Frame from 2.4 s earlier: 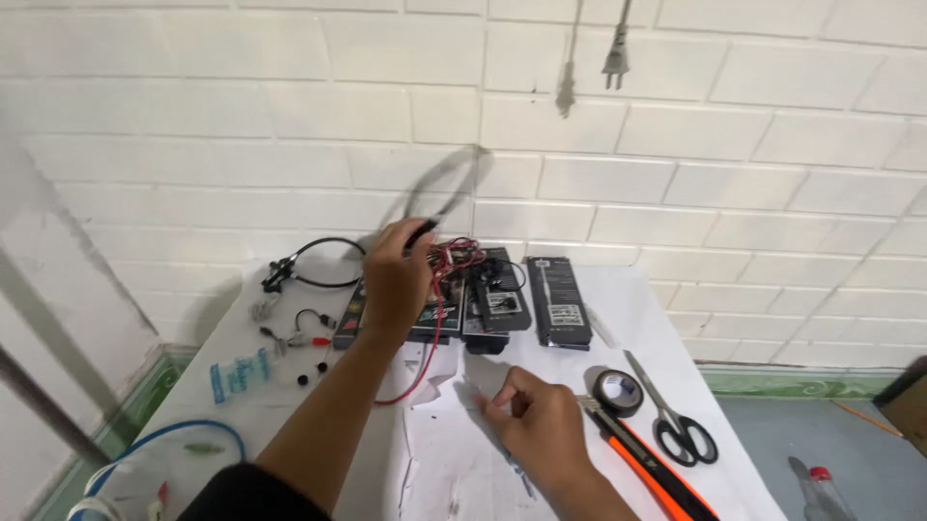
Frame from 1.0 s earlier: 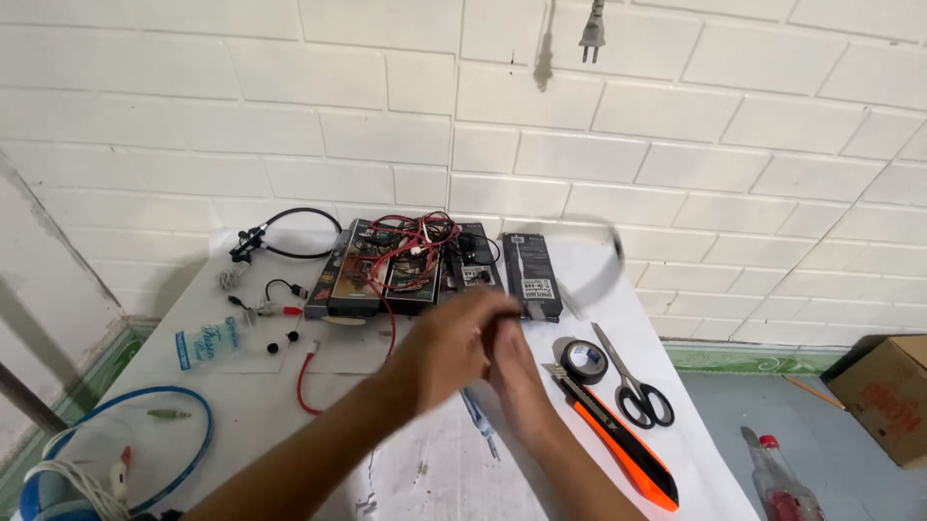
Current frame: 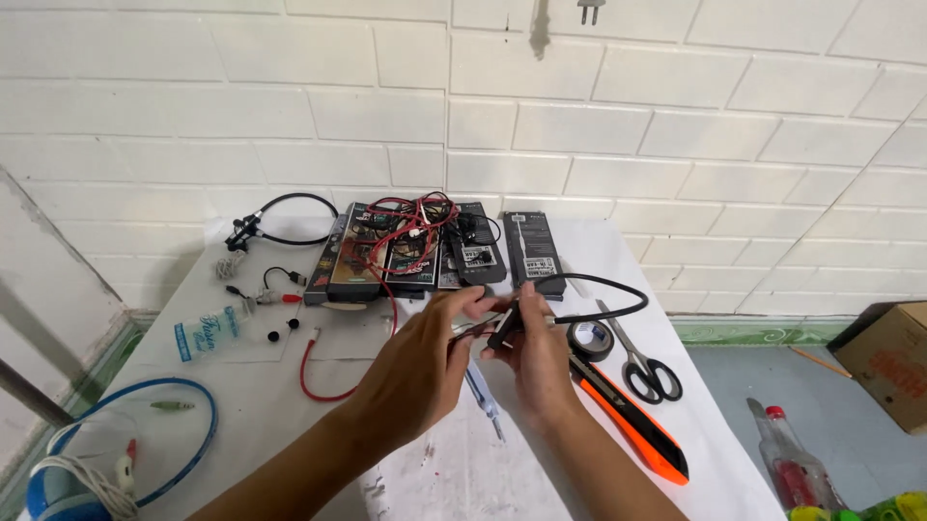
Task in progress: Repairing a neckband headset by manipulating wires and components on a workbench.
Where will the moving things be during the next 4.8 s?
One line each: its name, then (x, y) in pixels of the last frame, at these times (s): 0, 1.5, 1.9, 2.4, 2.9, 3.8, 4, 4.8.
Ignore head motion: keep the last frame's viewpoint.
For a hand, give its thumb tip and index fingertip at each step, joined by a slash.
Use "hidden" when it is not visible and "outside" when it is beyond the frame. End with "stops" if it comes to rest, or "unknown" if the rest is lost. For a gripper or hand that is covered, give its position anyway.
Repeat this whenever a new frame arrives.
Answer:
black neckband headset: (608, 287) (633, 259) (615, 256) (602, 264) (577, 249) (555, 257) (557, 249) (532, 230)
left hand: (469, 345)/(477, 292) (438, 376)/(426, 400) (384, 303)/(403, 306) (413, 356)/(418, 292) (479, 431)/(461, 369) (396, 299)/(405, 305) (438, 360)/(436, 361) (475, 380)/(447, 332)
right hand: (526, 284)/(491, 302) (537, 276)/(534, 283) (524, 279)/(514, 288) (531, 278)/(517, 285) (512, 285)/(489, 297) (510, 281)/(490, 304) (505, 285)/(474, 303) (485, 308)/(440, 295)

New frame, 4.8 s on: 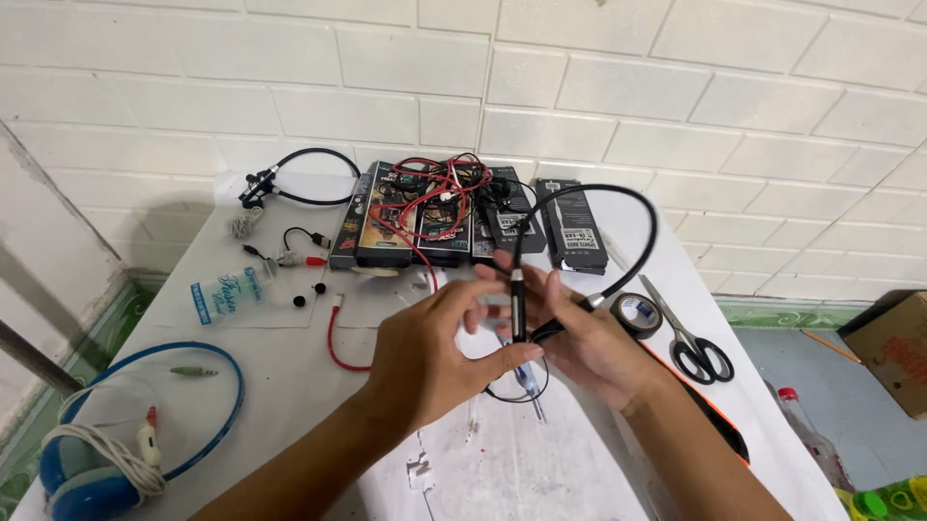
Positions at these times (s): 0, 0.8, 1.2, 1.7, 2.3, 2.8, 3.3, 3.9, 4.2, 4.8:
black neckband headset: (608, 190) (528, 138) (463, 146) (435, 133) (389, 138) (472, 139) (521, 271) (528, 279) (555, 281) (555, 288)
red cable: (413, 217) (413, 217) (413, 217) (413, 217) (413, 217) (413, 217) (413, 217) (413, 217) (421, 222) (440, 195)
left hand: (535, 354)/(502, 301) (455, 282)/(453, 262) (405, 246)/(409, 234) (383, 238)/(383, 221) (360, 210)/(376, 207) (390, 230)/(427, 223) (468, 300)/(476, 281) (432, 331)/(431, 314) (387, 330)/(397, 310) (378, 190)/(391, 171)
right hand: (553, 275)/(492, 260) (520, 284)/(516, 284) (528, 286)/(521, 294) (522, 312)/(509, 285) (512, 327)/(508, 298) (540, 341)/(544, 304) (533, 293)/(514, 296) (534, 266)/(513, 290) (523, 278)/(505, 309) (491, 310)/(471, 350)

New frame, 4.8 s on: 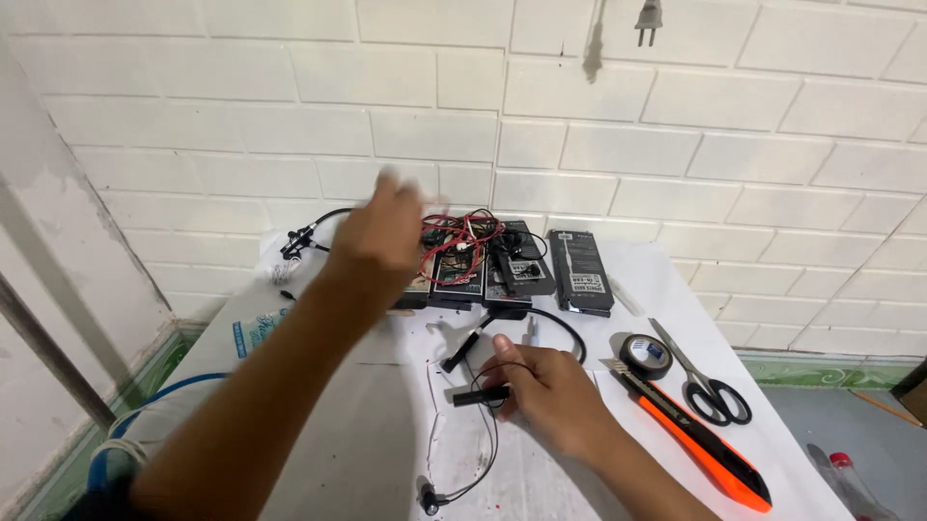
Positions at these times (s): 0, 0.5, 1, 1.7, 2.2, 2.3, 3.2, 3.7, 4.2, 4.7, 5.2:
black neckband headset: (558, 321) (524, 318) (506, 396) (513, 405) (531, 380) (543, 357) (514, 314) (437, 315) (434, 318) (439, 328) (456, 331)
black earbud with thin wire: hidden hidden hidden hidden hidden hidden hidden hidden hidden (509, 376) (481, 384)
left hand: (398, 236)/(410, 220) (509, 388)/(520, 346) (436, 349)/(453, 349) (461, 415)/(442, 400) (479, 411)/(447, 395) (482, 409)/(454, 386) (481, 409)/(437, 417) (476, 399)/(439, 417) (473, 394)/(438, 415) (495, 415)/(478, 378) (417, 326)/(425, 300)
right hand: (498, 341)/(481, 383) (516, 360)/(507, 367) (518, 357)/(515, 358) (515, 386)/(528, 365) (524, 352)/(546, 355) (529, 329)/(566, 355) (504, 396)/(544, 389) (544, 390)/(547, 387) (538, 391)/(528, 387) (504, 387)/(488, 347) (496, 398)/(464, 373)

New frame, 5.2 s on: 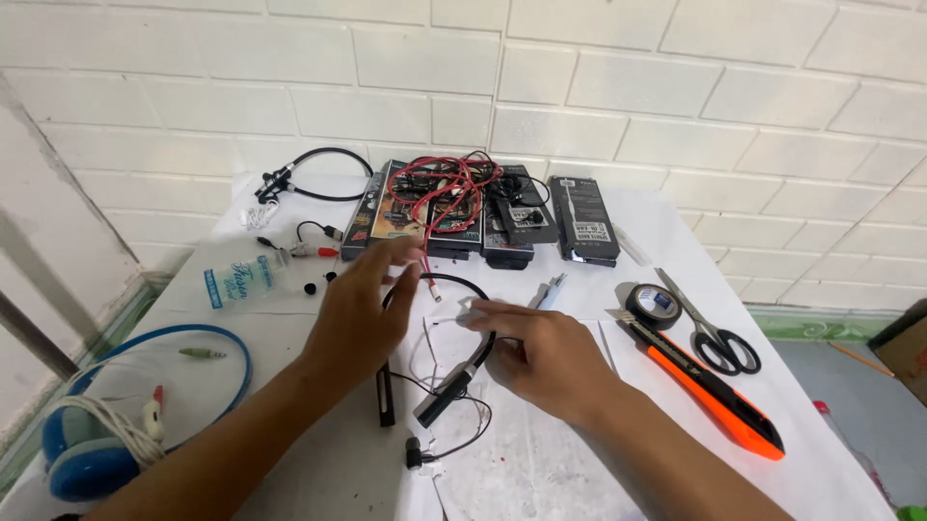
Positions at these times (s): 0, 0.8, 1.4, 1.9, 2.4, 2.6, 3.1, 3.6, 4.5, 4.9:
black earbud with thin wire: (485, 331) hidden hidden (521, 338) (494, 316) (496, 324) (470, 333) (468, 320) stops
left hand: (415, 270)/(423, 242) (413, 238)/(417, 221) (453, 265)/(468, 245) (504, 374)/(507, 345) (394, 296)/(402, 275) (413, 306)/(419, 279) (471, 342)/(468, 319) (461, 323)/(460, 314) stops
right hand: (502, 347)/(466, 321) (504, 356)/(460, 332) (516, 332)/(484, 309) (514, 351)/(495, 318) (495, 333)/(485, 314) (484, 347)/(484, 314) (477, 336)/(458, 300) (486, 325)/(474, 300) (479, 327)/(480, 309) (480, 329)/(485, 313)

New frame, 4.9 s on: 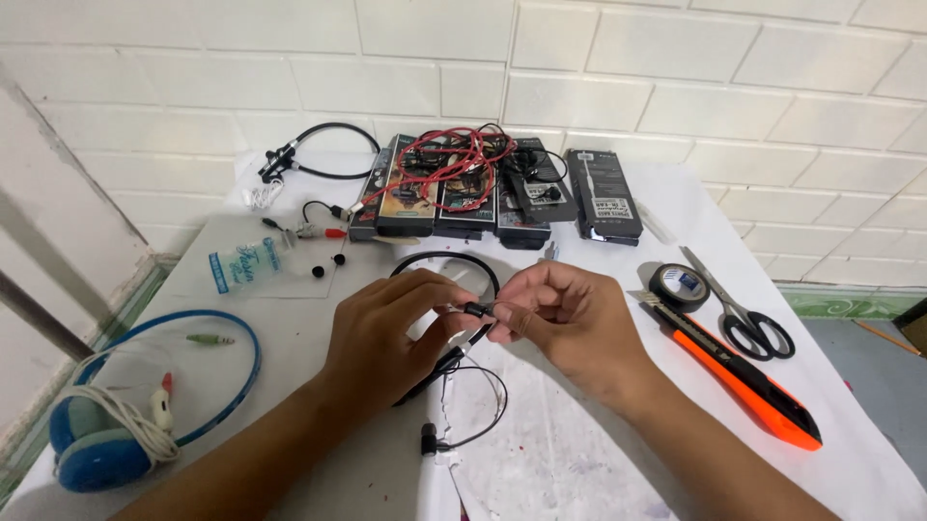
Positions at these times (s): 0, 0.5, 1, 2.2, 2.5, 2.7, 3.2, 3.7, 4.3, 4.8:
right hand: (494, 315)/(498, 298) (500, 319)/(513, 283) (495, 323)/(511, 293) (500, 309)/(506, 288) (495, 313)/(506, 293) (493, 313)/(503, 292) (498, 312)/(506, 292) (491, 311)/(485, 291) (499, 316)/(497, 305) (498, 316)/(497, 311)

